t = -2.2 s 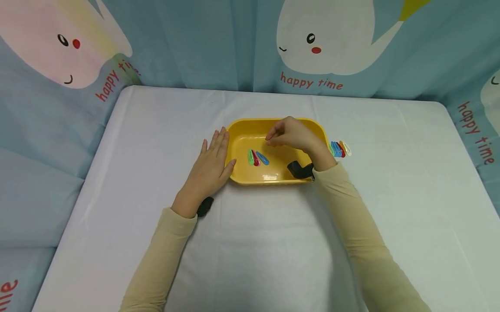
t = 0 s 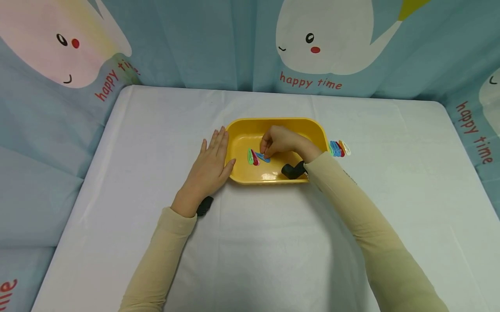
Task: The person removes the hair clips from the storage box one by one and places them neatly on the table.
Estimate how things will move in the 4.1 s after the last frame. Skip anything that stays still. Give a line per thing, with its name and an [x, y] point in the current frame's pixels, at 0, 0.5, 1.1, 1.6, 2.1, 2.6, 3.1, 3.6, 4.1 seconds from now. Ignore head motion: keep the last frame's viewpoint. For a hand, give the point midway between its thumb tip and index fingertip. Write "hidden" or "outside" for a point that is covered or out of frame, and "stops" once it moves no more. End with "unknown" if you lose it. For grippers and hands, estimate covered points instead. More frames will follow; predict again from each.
blue hair clip: [263, 158] [264, 157] [264, 155] [270, 152] [282, 150] [290, 151] [300, 151] [308, 150] [318, 146]
right hand: [259, 155] [259, 156] [260, 155] [268, 152] [281, 152] [289, 152] [299, 153] [307, 152] [317, 149]

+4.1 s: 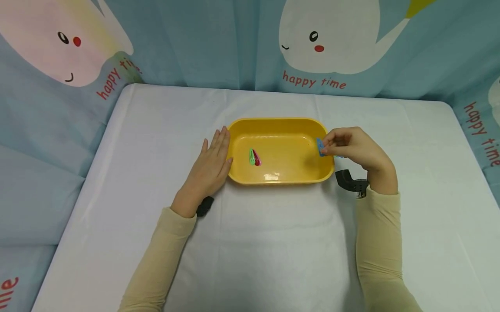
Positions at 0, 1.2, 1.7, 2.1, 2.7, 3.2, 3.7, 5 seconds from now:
blue hair clip: [321, 147] [351, 140] [357, 140] [357, 142] [353, 148] stops
right hand: [320, 150] [349, 143] [355, 144] [354, 146] stops

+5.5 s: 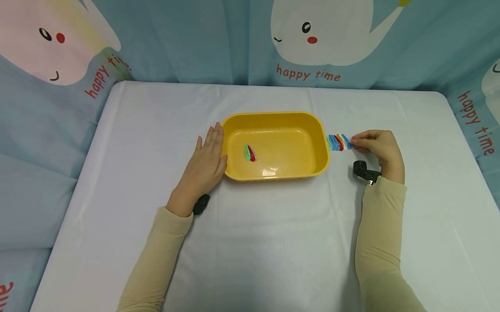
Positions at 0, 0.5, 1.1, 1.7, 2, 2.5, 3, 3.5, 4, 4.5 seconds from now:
right hand: [348, 139] [348, 135] [347, 128] [331, 126] [322, 130] [303, 130] [275, 131] [258, 133] [250, 138] [247, 147]

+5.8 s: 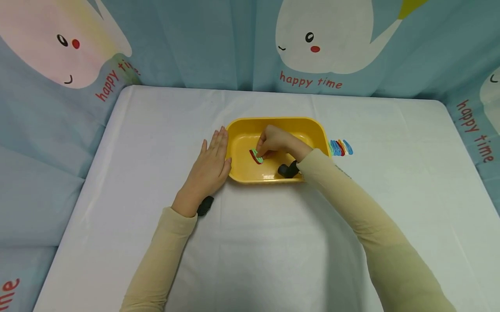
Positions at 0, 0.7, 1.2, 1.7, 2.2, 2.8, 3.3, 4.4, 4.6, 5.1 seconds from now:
green hair clip: [258, 156] [268, 156] [269, 153] [275, 148] [282, 144] [293, 142] [309, 140] [330, 142] [331, 142] [341, 140]
right hand: [252, 155] [263, 154] [265, 151] [272, 146] [280, 143] [292, 141] [307, 140] [329, 141] [331, 141] [341, 139]

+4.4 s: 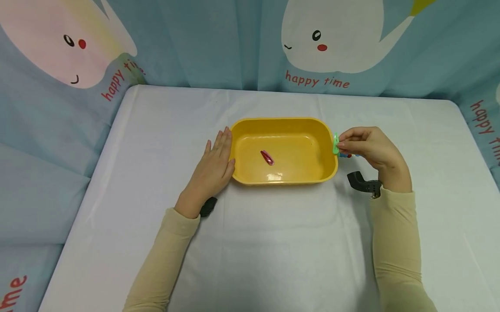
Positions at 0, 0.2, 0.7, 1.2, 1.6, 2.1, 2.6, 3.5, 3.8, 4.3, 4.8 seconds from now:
green hair clip: [336, 144] [337, 143] [348, 141] [359, 142] [361, 143] [361, 146] stops
right hand: [336, 143] [338, 142] [348, 140] [359, 141] [361, 142] [361, 144] stops

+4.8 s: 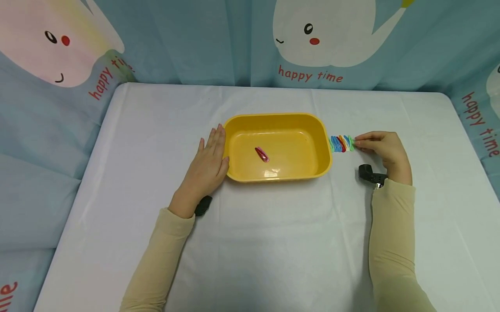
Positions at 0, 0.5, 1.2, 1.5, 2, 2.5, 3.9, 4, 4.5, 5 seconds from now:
right hand: [352, 141] [352, 139] [352, 136] [351, 134] [348, 131] [340, 132] [282, 132] [279, 133] [264, 136] [260, 145]

